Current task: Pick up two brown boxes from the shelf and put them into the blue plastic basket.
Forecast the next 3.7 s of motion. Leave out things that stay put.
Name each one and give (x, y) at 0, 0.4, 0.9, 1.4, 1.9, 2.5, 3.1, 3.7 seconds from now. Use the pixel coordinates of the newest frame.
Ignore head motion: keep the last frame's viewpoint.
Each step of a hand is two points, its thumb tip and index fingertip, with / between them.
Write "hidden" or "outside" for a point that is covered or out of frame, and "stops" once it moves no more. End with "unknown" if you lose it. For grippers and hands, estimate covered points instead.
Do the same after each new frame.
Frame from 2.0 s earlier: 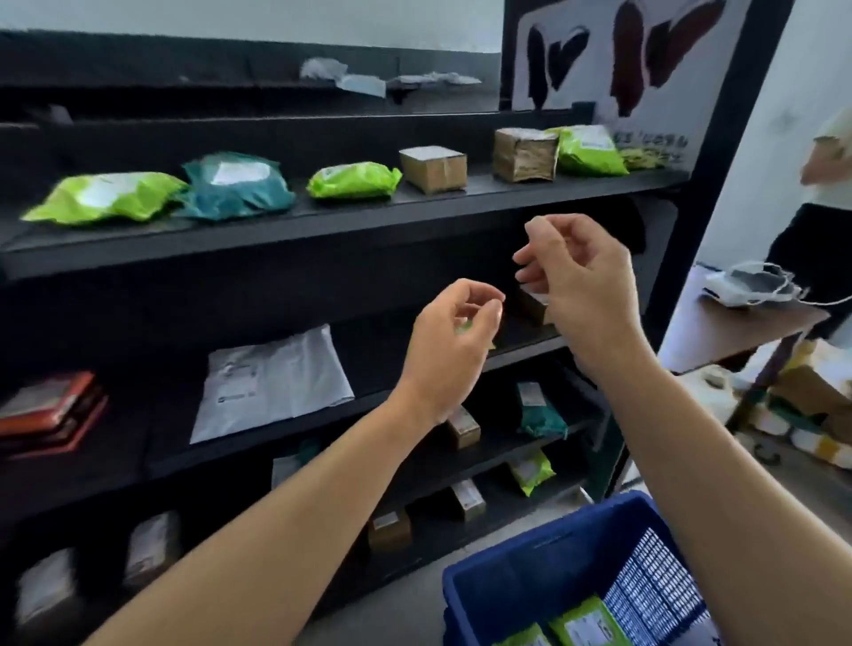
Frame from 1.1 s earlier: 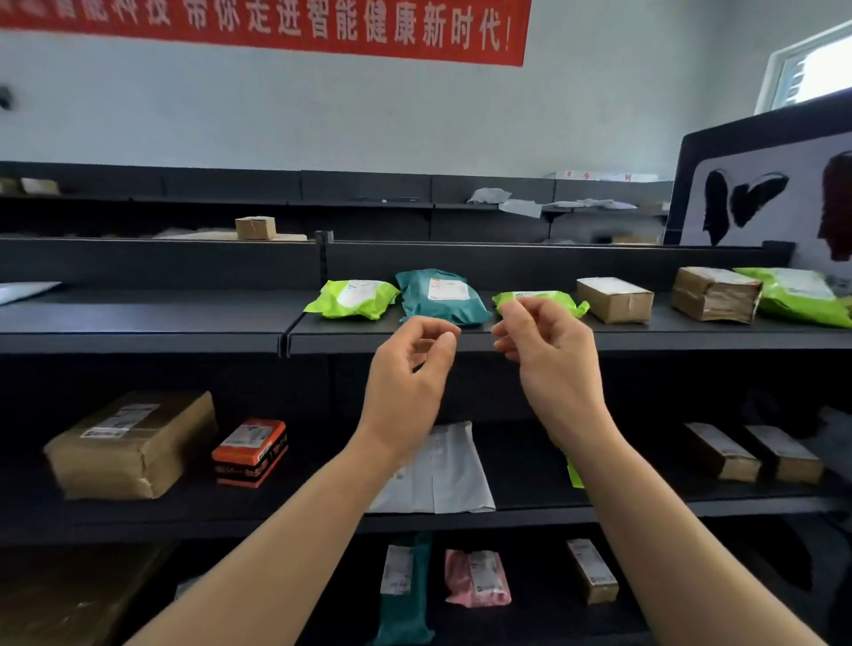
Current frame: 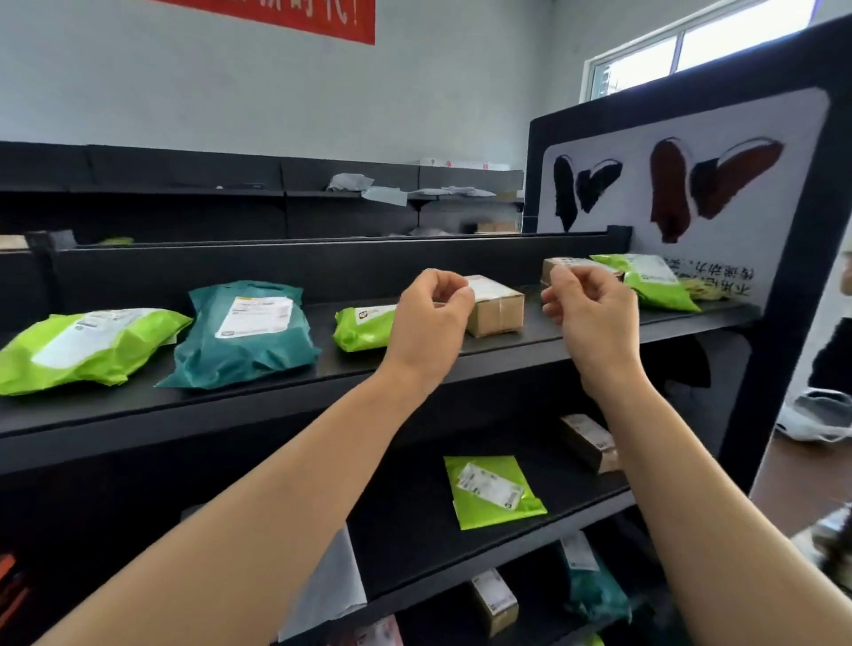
brown box with white label: (491, 305) (491, 305) (485, 307) (496, 306) (508, 264) (575, 299) outside hidden
crumpled brown box with scribbled label: (566, 273) (566, 273) (576, 286) (578, 280) (582, 268) (714, 303) outside hidden
left hand: (467, 287)/(474, 284) (488, 282)/(449, 281) (497, 284)/(460, 295) (511, 289)/(469, 298) (514, 284)/(505, 272) (569, 325)/(569, 308) outside unknown
right hand: (555, 264)/(546, 275) (597, 252)/(605, 258) (573, 262)/(608, 275) (567, 281)/(584, 286) (561, 293)/(589, 269) (676, 344)/(751, 303) outside unknown

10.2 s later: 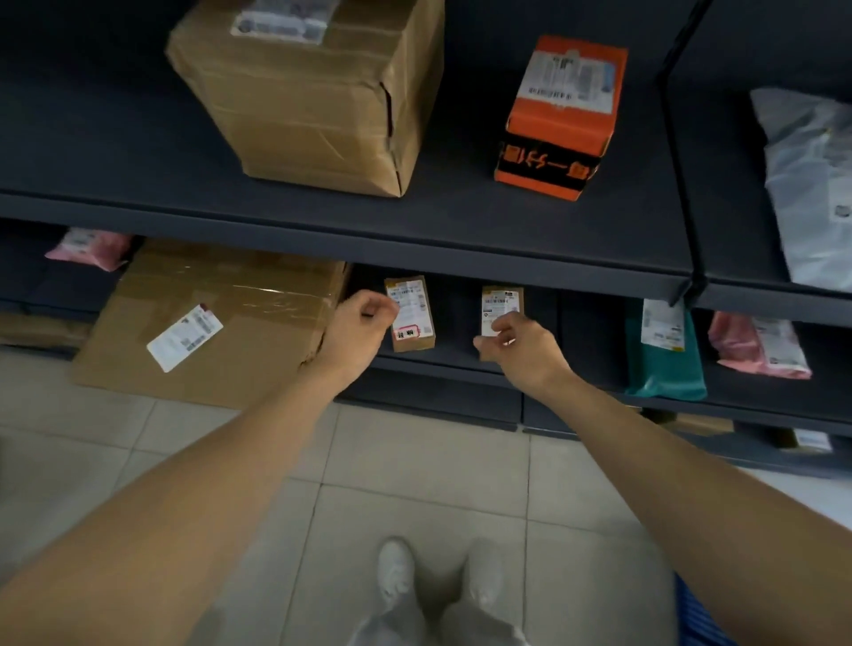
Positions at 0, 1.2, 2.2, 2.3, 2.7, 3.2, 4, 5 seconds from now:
small brown box with red-stamped label: (410, 312) (435, 311) (492, 382) (526, 384) outside hidden hidden hidden
small brown box with red-stamped, black-marked label: (502, 317) (491, 319) (584, 392) (636, 402) outside hidden hidden hidden
left hand: (393, 301)/(396, 302) (453, 317)/(421, 305) (494, 393)/(495, 378) (528, 395)/(532, 379) outside unknown
right hand: (476, 330)/(489, 321) (475, 314)/(511, 310) (583, 393)/(607, 381) (642, 407)/(669, 391) unknown

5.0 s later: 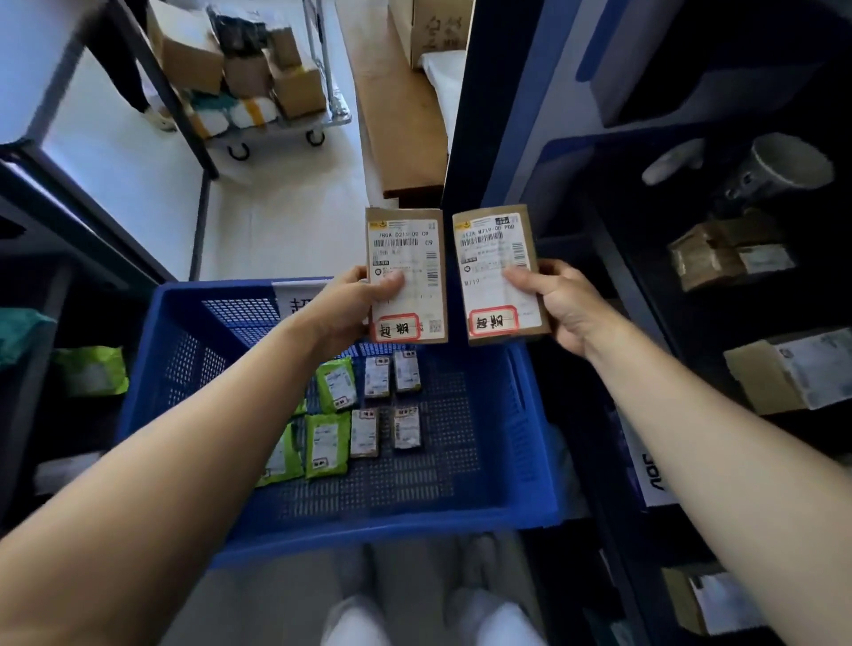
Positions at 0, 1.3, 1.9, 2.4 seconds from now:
small brown box with red-stamped label: (406, 276) (406, 389) (412, 391) (447, 421)
small brown box with red-stamped, black-marked label: (499, 273) (445, 374) (433, 371) (432, 374)
left hand: (405, 280)/(403, 277) (405, 390)/(408, 388) (412, 392)/(412, 390) (445, 422)/(450, 424)
right hand: (503, 270)/(514, 262) (443, 375)/(450, 377) (443, 384)/(443, 379) (457, 397)/(455, 403)

